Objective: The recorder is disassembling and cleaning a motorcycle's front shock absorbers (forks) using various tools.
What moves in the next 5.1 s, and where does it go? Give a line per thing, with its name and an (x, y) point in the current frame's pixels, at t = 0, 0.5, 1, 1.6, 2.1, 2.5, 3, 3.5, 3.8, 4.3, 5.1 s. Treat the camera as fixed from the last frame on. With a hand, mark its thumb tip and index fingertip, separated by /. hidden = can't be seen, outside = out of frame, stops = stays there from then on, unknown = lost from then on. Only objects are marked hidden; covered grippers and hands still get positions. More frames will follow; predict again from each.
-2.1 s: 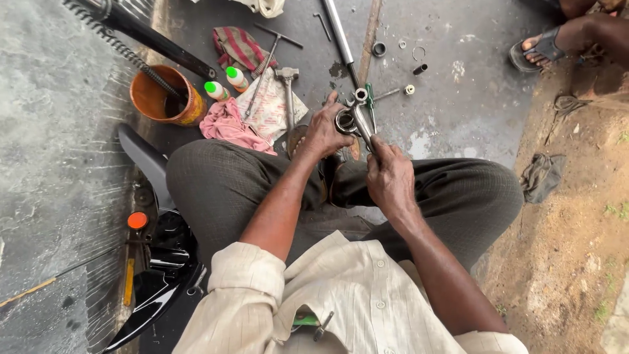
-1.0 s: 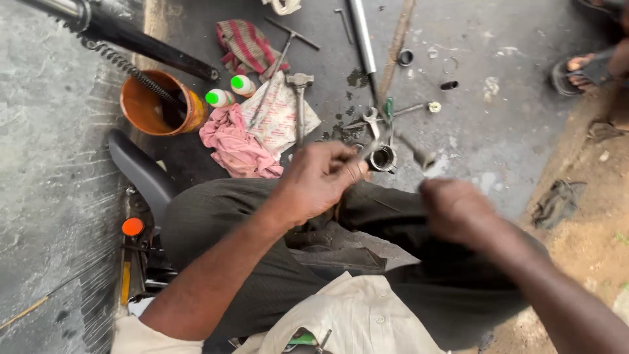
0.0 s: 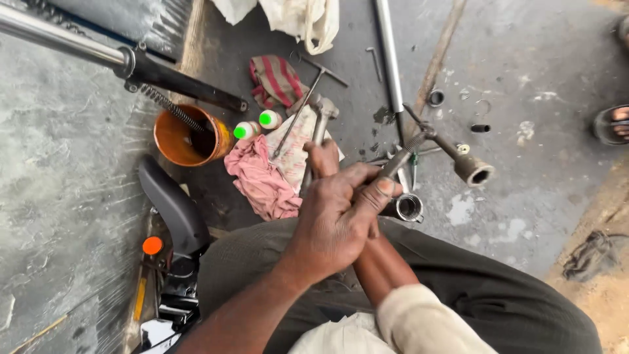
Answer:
steel T-handle socket wrench: (408, 150) (398, 129) (367, 212) (391, 207) (394, 207) (393, 199) (394, 194) (399, 196) stops
steel hammer: (318, 133) (469, 173) (437, 172) (438, 183) (474, 187) (467, 184) (462, 184) (498, 205) (477, 216) (478, 221) outside
black fork outer tube: (398, 208) (403, 217) (393, 221) (392, 208) (395, 198) stops
left hand: (386, 182)/(392, 184) (379, 161)/(385, 166) (352, 246)/(362, 243) (376, 220)/(366, 218) (383, 214)/(372, 221) (382, 209)/(373, 218) (381, 206)/(368, 211) (385, 210)/(371, 204) stops
right hand: (313, 146)/(322, 148) (437, 200)/(451, 180) (410, 201)/(421, 191) (414, 195)/(420, 186) (451, 194)/(457, 185) (440, 192)/(448, 186) (432, 192)/(441, 190) (469, 226)/(499, 226) (469, 240)/(495, 236) (468, 243)/(495, 239) (554, 283)/(568, 265)

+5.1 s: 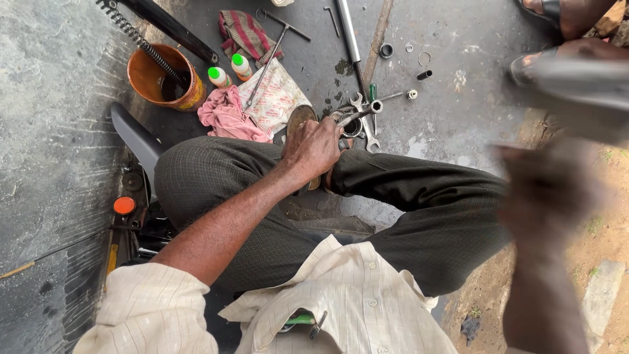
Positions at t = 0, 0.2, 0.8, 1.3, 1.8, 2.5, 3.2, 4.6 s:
steel hammer: (575, 123) (563, 124) (520, 128) (460, 127) (387, 107) (388, 112) (447, 132) (572, 151)
right hand: (477, 151)/(488, 139) (437, 165)/(449, 160) (468, 152)/(489, 163) (427, 151)/(438, 157) (361, 131)/(371, 122) (362, 138)/(373, 129) (430, 152)/(450, 154) (491, 168)/(504, 179)

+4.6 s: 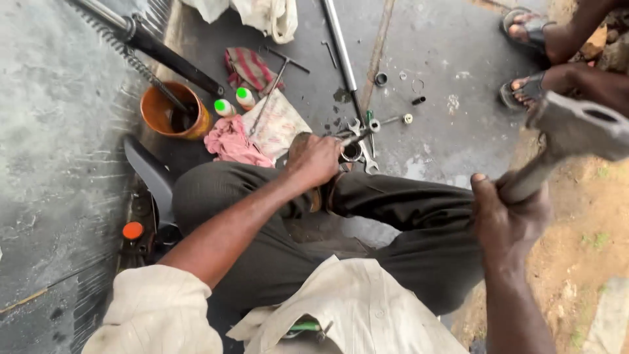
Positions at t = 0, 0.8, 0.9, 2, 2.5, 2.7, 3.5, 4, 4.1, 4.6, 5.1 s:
steel T-handle socket wrench: (354, 139) (349, 136) (349, 134) (341, 135) (337, 136) (340, 136) (349, 135) (355, 141) stops
steel hammer: (550, 157) (458, 162) (453, 161) (413, 138) (363, 106) (372, 117) (391, 123) stops
black fork outer tube: (349, 153) (349, 153) (349, 153) (349, 153) (346, 145) (346, 148) (353, 136) (355, 142) stops
left hand: (342, 151)/(328, 156) (340, 149)/(327, 153) (340, 147)/(327, 151) (338, 154)/(331, 162) (334, 157)/(328, 157) (335, 149)/(325, 155) (341, 150)/(335, 161) (349, 150)/(341, 161) (349, 152)/(339, 162) (348, 152)/(341, 163) (350, 151)/(350, 161)
right hand: (477, 176)/(490, 186) (423, 191)/(439, 196) (419, 190)/(435, 196) (392, 172)/(409, 173) (352, 140)/(360, 129) (355, 146)/(364, 137) (365, 138)/(376, 136) (365, 147)/(374, 141) stops

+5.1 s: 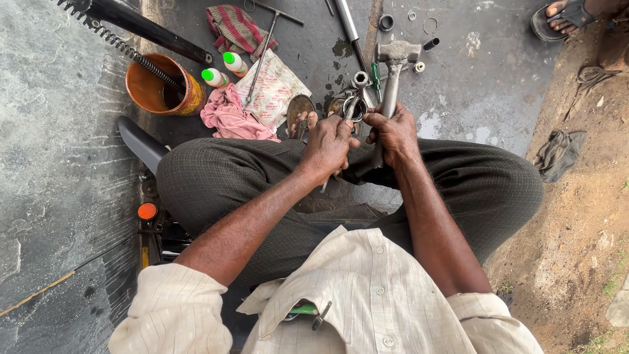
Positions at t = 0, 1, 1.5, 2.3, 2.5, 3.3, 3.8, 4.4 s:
steel T-handle socket wrench: (352, 105) (359, 99) (359, 98) (360, 99) (359, 98) (364, 104) (364, 96) (363, 96)
steel hammer: (392, 87) (429, 93) (420, 118) (425, 119) (419, 117) (523, 141) (483, 101) (422, 90)
left hand: (348, 120)/(349, 131) (324, 110)/(326, 97) (329, 109)/(328, 99) (333, 108)/(327, 99) (331, 106)/(331, 96) (333, 106)/(332, 97) (342, 107)/(330, 103) (345, 106)/(334, 98)
right hand: (365, 117)/(375, 110) (408, 127)/(424, 132) (417, 146)/(436, 152) (417, 148)/(435, 153) (413, 147)/(431, 150) (419, 178)/(432, 174) (443, 148)/(461, 149) (387, 121)/(403, 102)

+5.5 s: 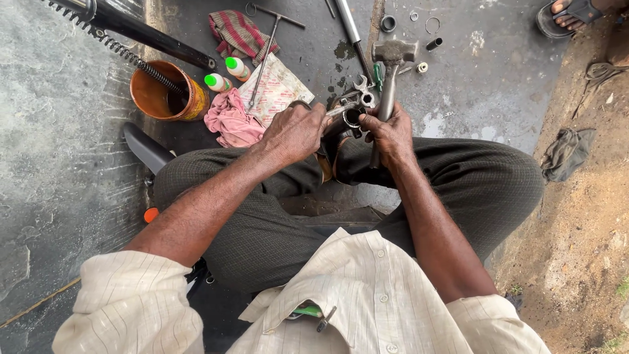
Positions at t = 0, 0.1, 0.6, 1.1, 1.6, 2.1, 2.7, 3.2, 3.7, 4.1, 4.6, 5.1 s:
steel T-handle socket wrench: (344, 108) (347, 110) (346, 101) (349, 107) (358, 111) (358, 107) (355, 105) (350, 105) (348, 105) (345, 110) stops
steel hammer: (388, 88) (388, 89) (386, 91) (387, 90) (397, 85) (423, 134) (507, 120) (535, 112) (525, 102) (537, 106) (389, 111) (480, 132)
left hand: (327, 121)/(315, 120) (330, 123)/(317, 120) (327, 118)/(316, 118) (332, 121)/(320, 116) (345, 135)/(328, 119) (338, 125)/(326, 117) (331, 127)/(322, 119) (332, 123)/(319, 122) (331, 133)/(318, 123) (333, 141)/(318, 130) (331, 131)/(318, 128) (330, 126)/(317, 133)
right hand: (361, 118)/(372, 110) (360, 118)/(372, 105) (359, 121)/(369, 110) (360, 121)/(370, 112) (376, 119)/(385, 114) (415, 170)/(430, 162) (437, 149)/(458, 156) (456, 136)/(473, 143) (456, 117)/(469, 122) (456, 122)/(464, 133) (406, 150)/(416, 137) (433, 145)/(446, 142)

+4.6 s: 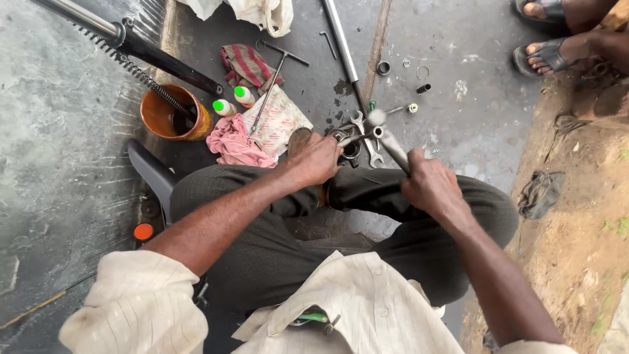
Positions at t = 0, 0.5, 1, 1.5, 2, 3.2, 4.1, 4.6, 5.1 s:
steel T-handle socket wrench: (354, 139) (351, 142) (352, 134) (352, 133) (357, 146) (364, 122) (398, 100) (404, 138) (417, 123)
steel hammer: (392, 146) (476, 170) (408, 139) (407, 112) hidden (393, 159) stops
black fork outer tube: (348, 151) (348, 151) (348, 151) (348, 151) (348, 151) (348, 151) (348, 151) (346, 166) (346, 168)
left hand: (338, 159)/(326, 156) (338, 155)/(325, 160) (336, 157)/(326, 162) (333, 150)/(325, 161) (340, 155)/(337, 167) (348, 149)/(352, 121) (339, 177)/(330, 129) (359, 180)/(354, 152) (354, 181)/(355, 155)
right hand: (406, 182)/(416, 171) (435, 179)/(445, 177) (424, 178)/(429, 175) (395, 149)/(406, 142) (380, 142)/(391, 137) (369, 102)/(361, 117) (421, 99)/(409, 108) (395, 138)/(396, 135) (387, 151)/(390, 141)

